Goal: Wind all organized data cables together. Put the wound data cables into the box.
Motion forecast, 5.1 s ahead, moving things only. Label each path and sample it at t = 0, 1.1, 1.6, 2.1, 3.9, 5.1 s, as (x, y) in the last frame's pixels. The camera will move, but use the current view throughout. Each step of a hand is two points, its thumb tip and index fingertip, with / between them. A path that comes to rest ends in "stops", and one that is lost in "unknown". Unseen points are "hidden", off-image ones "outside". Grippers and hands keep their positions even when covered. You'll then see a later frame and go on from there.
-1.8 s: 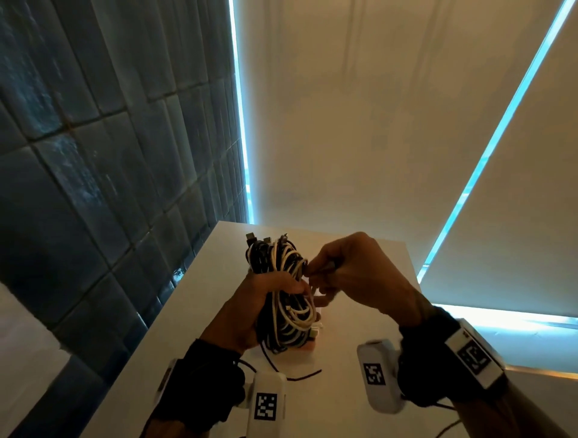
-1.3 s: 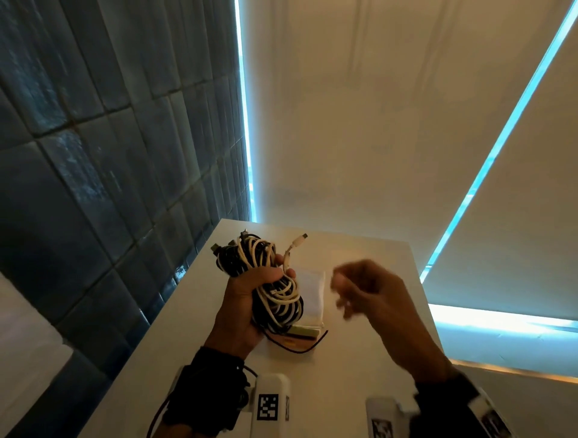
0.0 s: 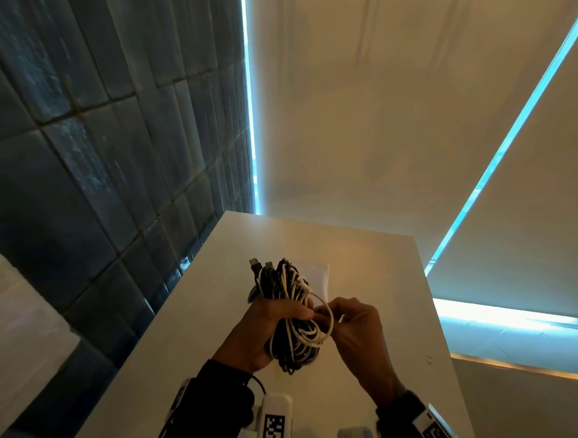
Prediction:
bundle of black and white data cables: (289, 314) (295, 318) (313, 313) (308, 330) (233, 351) (296, 403)
small orange-red box drawer: hidden hidden hidden hidden (294, 352) (294, 337)
left hand: (313, 314)/(314, 302) (323, 326)/(318, 308) (334, 326)/(337, 287) (327, 347)/(332, 316) (246, 365)/(250, 343) (286, 396)/(313, 361)
right hand: (309, 314)/(311, 316) (313, 310)/(319, 296) (300, 305)/(298, 257) (285, 314)/(296, 277) (289, 389)/(288, 391) (279, 385)/(265, 386)

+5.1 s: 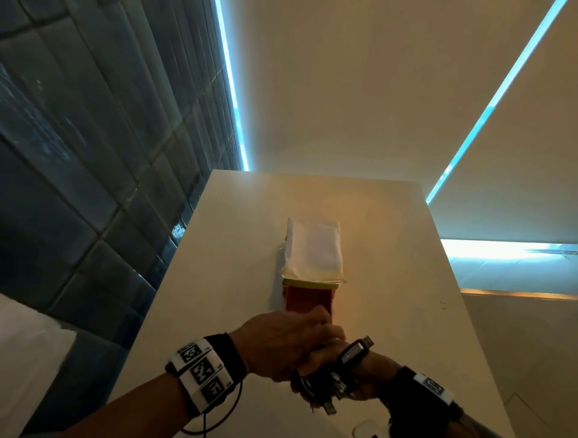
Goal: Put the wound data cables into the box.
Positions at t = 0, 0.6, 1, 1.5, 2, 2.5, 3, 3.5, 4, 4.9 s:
bundle of black and white data cables: (323, 378) (311, 317) (305, 309) (302, 307) (308, 311) stops
left hand: (311, 371)/(337, 332) (298, 322)/(284, 313) (297, 314)/(292, 312) (288, 311)/(289, 307) (288, 324)/(292, 320) (303, 335)/(298, 323) (304, 323)/(288, 318) (294, 334)/(283, 327) (299, 328)/(290, 325) (303, 322)/(288, 326)
right hand: (303, 362)/(287, 363) (302, 312)/(294, 315) (298, 310)/(298, 308) (283, 302)/(304, 301) (321, 324)/(327, 329) (321, 319)/(324, 326) (324, 321)/(330, 332) (315, 326)/(320, 326) (310, 323)/(325, 321) (314, 313)/(327, 327)

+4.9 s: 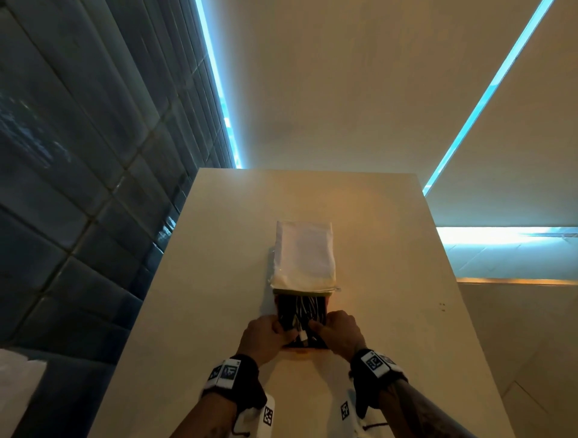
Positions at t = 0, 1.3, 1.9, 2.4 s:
bundle of black and white data cables: (302, 319) (300, 318) (301, 303) (301, 298)
small orange-red box drawer: (302, 323) (300, 324) (302, 309) (302, 304)
left hand: (297, 332)/(281, 337) (298, 339)/(282, 338) (292, 317)/(288, 315) (280, 307)/(279, 302)
right hand: (309, 322)/(322, 336) (311, 334)/(321, 334) (312, 309)/(322, 313) (312, 314)/(325, 301)

